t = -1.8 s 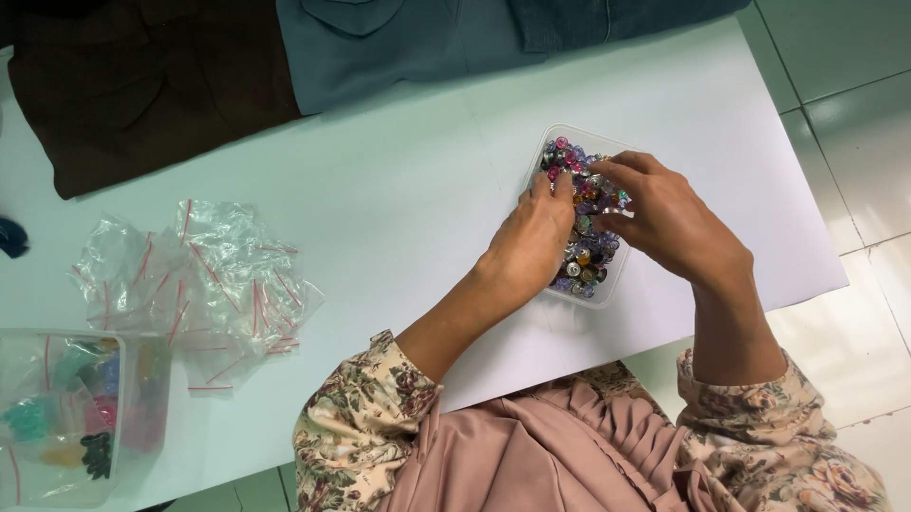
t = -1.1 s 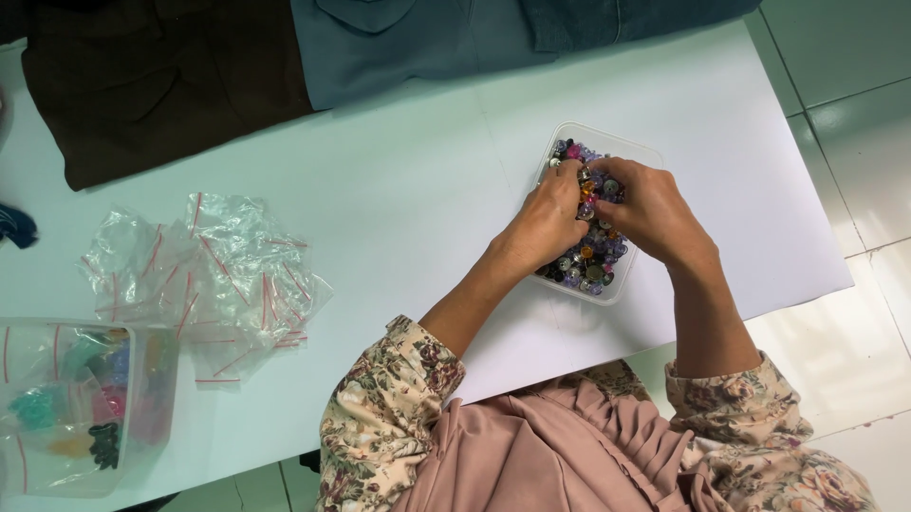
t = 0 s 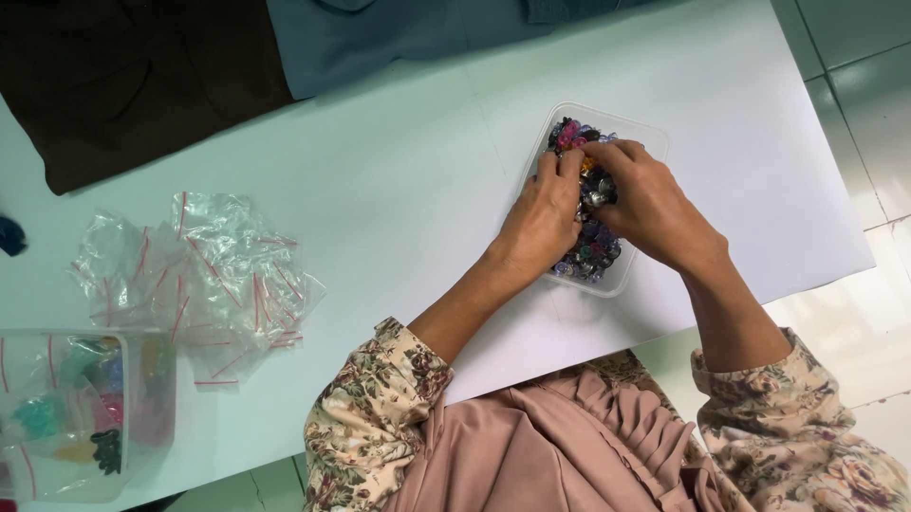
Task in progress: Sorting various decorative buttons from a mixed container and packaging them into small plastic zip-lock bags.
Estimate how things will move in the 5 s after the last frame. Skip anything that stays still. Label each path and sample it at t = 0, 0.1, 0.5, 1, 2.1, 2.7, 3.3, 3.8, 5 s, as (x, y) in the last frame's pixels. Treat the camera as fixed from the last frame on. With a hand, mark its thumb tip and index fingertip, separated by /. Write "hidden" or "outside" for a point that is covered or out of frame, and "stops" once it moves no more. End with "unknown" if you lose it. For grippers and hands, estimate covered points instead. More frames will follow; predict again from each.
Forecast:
left hand: (569, 219)/(573, 159) (570, 222)/(577, 155) (577, 201)/(585, 151) (557, 153)/(580, 130) (586, 152)/(593, 124) (569, 137)/(555, 118) (559, 148)/(582, 131) (558, 156)/(583, 148) (562, 156)/(591, 147)
right hand: (598, 211)/(586, 147) (609, 197)/(594, 141) (602, 194)/(597, 136) (610, 189)/(617, 133) (630, 168)/(594, 154) (615, 178)/(577, 121) (614, 197)/(615, 137) (608, 208)/(611, 158) (637, 196)/(635, 165)

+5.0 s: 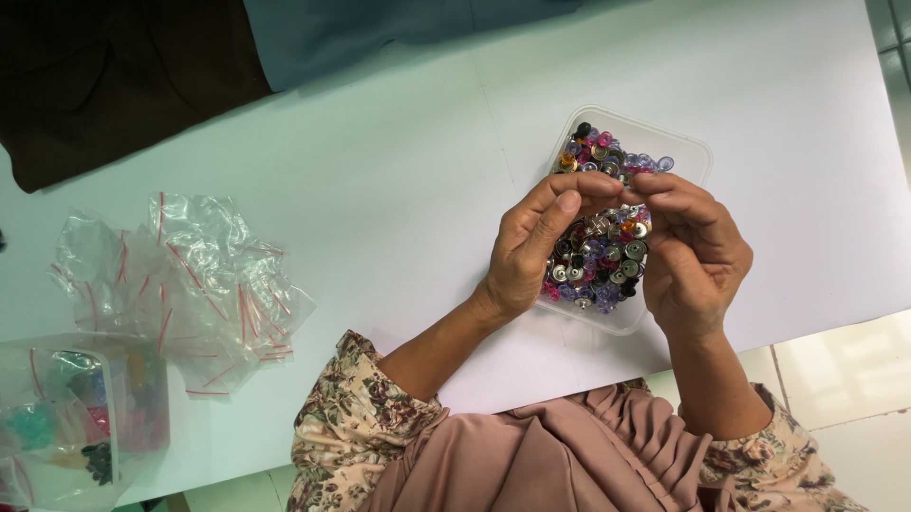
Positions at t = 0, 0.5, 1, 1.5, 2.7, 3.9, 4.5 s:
brown button: hidden hidden hidden hidden (407, 227) (390, 205) (390, 205)
left hand: (572, 199)/(608, 187) (584, 209)/(611, 191) (570, 208)/(579, 181) (575, 223)/(575, 199) (364, 242)/(374, 222) (474, 277)/(491, 237) (588, 226)/(598, 212)
right hand: (659, 237)/(661, 205) (649, 218)/(630, 194) (628, 214)/(609, 192) (610, 209)/(598, 197) (401, 240)/(383, 237) (502, 280)/(482, 250) (632, 193)/(629, 186)

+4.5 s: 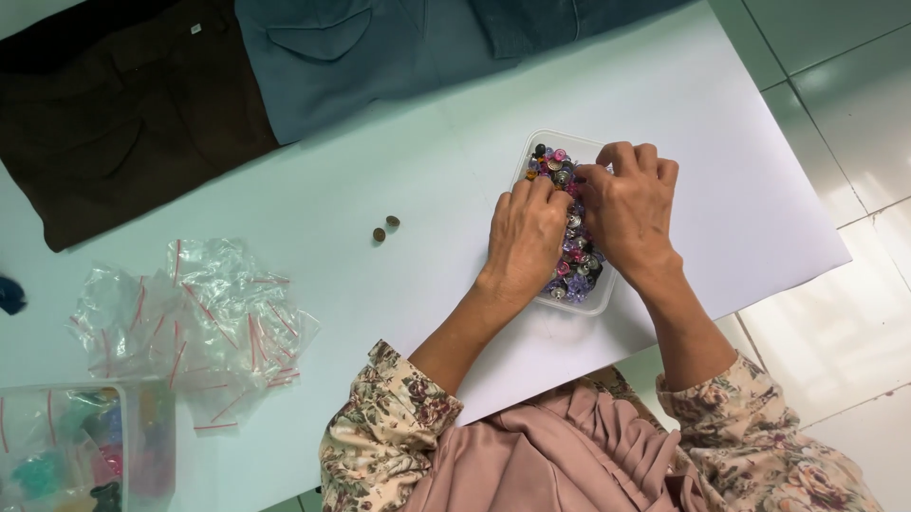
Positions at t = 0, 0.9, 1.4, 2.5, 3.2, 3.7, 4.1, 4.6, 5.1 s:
left hand: (557, 219)/(563, 206) (547, 215)/(551, 203) (553, 222)/(551, 210) (497, 236)/(498, 232) (364, 270)/(359, 275) (370, 266)/(361, 262) (362, 267)/(361, 263) (510, 256)/(508, 244) (537, 241)/(534, 231)
right hand: (588, 186)/(584, 180) (595, 178)/(584, 175) (595, 182)/(579, 182) (526, 237)/(510, 230) (395, 262)/(380, 260) (396, 259)/(382, 252) (407, 293)/(384, 270) (565, 276)/(548, 267) (573, 262)/(564, 253)

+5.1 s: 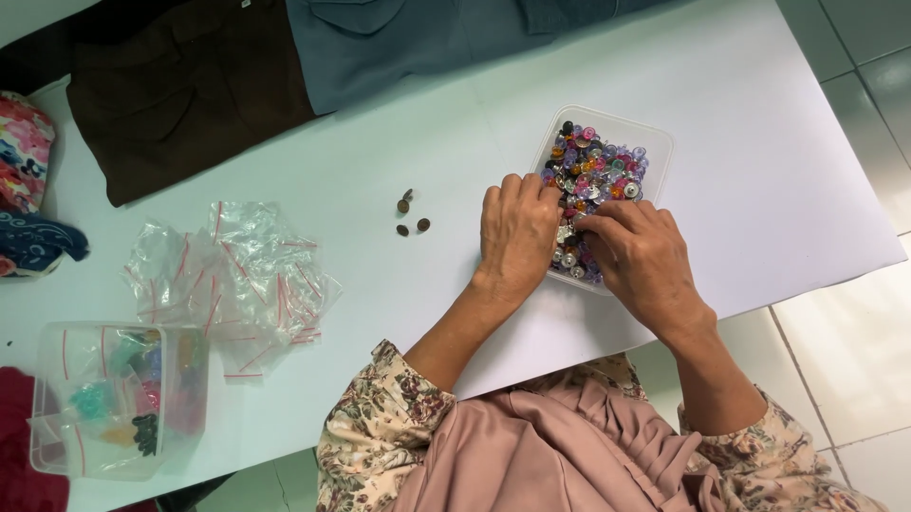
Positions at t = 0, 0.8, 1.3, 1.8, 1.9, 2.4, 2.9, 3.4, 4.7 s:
brown button: hidden (482, 255) (431, 256) (428, 255) (426, 253) (422, 248) (408, 241) stops
brown button: hidden (485, 247) (438, 251) (430, 252) (429, 250) (431, 247) (423, 247) hidden (425, 248)
left hand: (555, 213)/(553, 202) (467, 269)/(461, 263) (402, 264)/(396, 262) (396, 263)/(386, 259) (394, 259)/(384, 256) (392, 252)/(380, 245) (378, 237)/(370, 232) (476, 245)/(474, 236) (546, 247)/(543, 242)
right hand: (591, 235)/(582, 225) (474, 264)/(462, 258) (428, 257)/(404, 241) (413, 257)/(390, 243) (410, 254)/(388, 242) (412, 247)/(389, 237) (419, 245)/(391, 234) (559, 244)/(543, 239) (576, 249)/(580, 209)

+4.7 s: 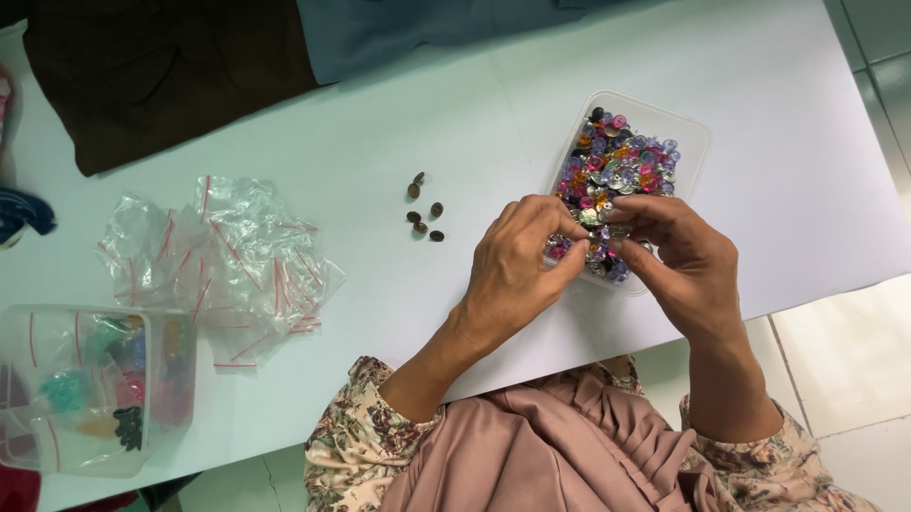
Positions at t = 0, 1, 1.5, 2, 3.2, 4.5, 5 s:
brown button: (591, 239) (496, 281) (510, 287) (505, 290) (422, 259) (416, 271) (416, 271)
left hand: (582, 244)/(579, 238) (471, 283)/(472, 279) (489, 287)/(488, 284) (485, 294)/(482, 291) (407, 269)/(399, 262) (562, 242)/(557, 238) (569, 245)/(563, 236)
right hand: (611, 247)/(620, 205) (618, 211)/(615, 199) (625, 204)/(628, 192) (599, 221)/(599, 214) (437, 261)/(427, 251) (617, 223)/(616, 216) (614, 213)/(615, 209)

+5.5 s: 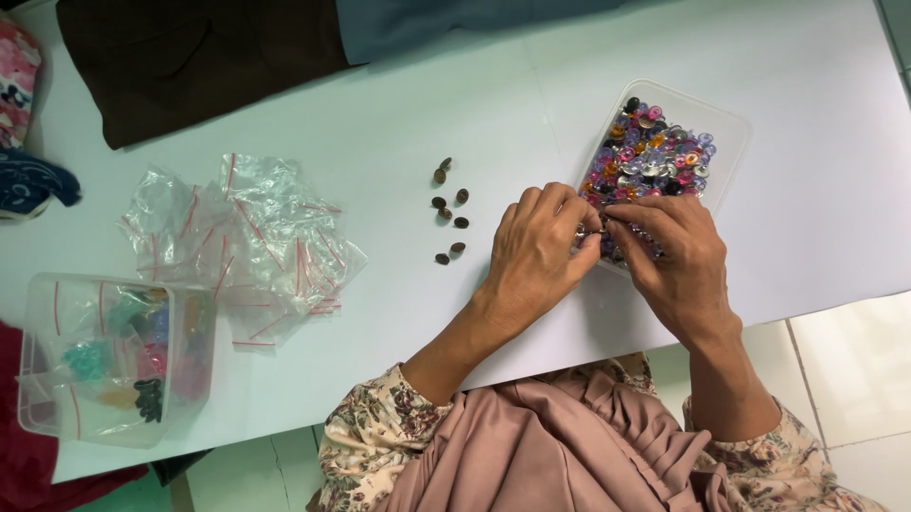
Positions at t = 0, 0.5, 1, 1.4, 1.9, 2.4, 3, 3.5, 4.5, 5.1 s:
brown button: (596, 228) (444, 282) (434, 273) hidden hidden hidden hidden hidden hidden hidden
brown button: (606, 218) (471, 273) (449, 275) hidden hidden hidden hidden hidden hidden hidden
small clear zip-lock bag: hidden hidden hidden hidden (267, 295) (260, 295) (354, 287) (437, 295) (446, 327) (422, 305)
left hand: (592, 240)/(587, 228) (440, 290)/(431, 286) (435, 283)/(424, 279) (334, 285)/(324, 281) (263, 302)/(234, 294) (237, 315)/(224, 309) (339, 279)/(351, 261) (424, 291)/(425, 284) (473, 358)/(462, 292) (446, 335)/(422, 271)
right hand: (608, 220)/(606, 211) (479, 274)/(467, 267) (451, 276)/(445, 271) (391, 273)/(381, 267) (274, 279)/(249, 264) (268, 272)/(266, 267) (395, 321)/(382, 319) (444, 303)/(433, 295) (450, 351)/(444, 342) (438, 331)/(422, 312)

